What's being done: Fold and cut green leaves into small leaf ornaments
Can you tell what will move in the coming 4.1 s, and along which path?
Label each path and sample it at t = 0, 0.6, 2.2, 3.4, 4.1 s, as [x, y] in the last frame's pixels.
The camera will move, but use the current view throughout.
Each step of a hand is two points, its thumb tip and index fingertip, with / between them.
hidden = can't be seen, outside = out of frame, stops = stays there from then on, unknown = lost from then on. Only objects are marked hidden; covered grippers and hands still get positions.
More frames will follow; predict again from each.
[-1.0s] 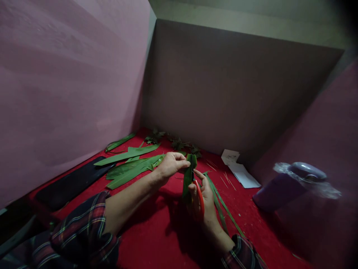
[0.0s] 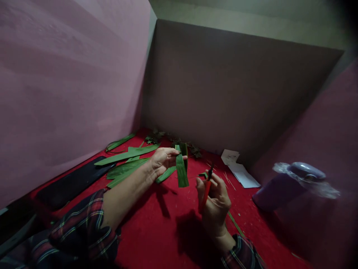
fringed green leaf strip: [181, 169] [188, 182] [183, 175] stops
short green leaf strip: [185, 152] [198, 169] [199, 179] [195, 179] [194, 174]
left hand: [180, 154]/[177, 153] [188, 162]/[185, 162] unknown

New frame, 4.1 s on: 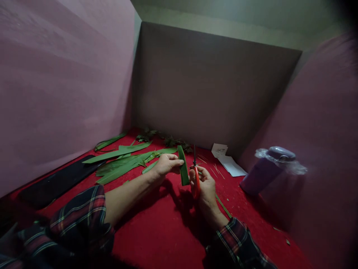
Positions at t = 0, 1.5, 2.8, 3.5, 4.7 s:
orange-handled scissors: [196, 170] [188, 175] stops
short green leaf strip: [183, 165] [177, 156] [176, 156] [176, 156] [174, 154]
left hand: [186, 161]/[180, 164] [179, 153]/[174, 155] [177, 152]/[174, 155] stops
right hand: [190, 170]/[193, 168] [183, 177]/[184, 175] [181, 178]/[183, 177] [180, 178]/[184, 178] [184, 178]/[181, 178]

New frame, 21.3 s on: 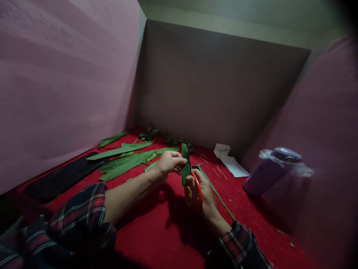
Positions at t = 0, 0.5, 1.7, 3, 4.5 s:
short green leaf strip: [186, 164] [186, 165] [179, 156] stops
left hand: [188, 161]/[183, 162] [187, 161]/[183, 162] [181, 153]/[177, 155] stops

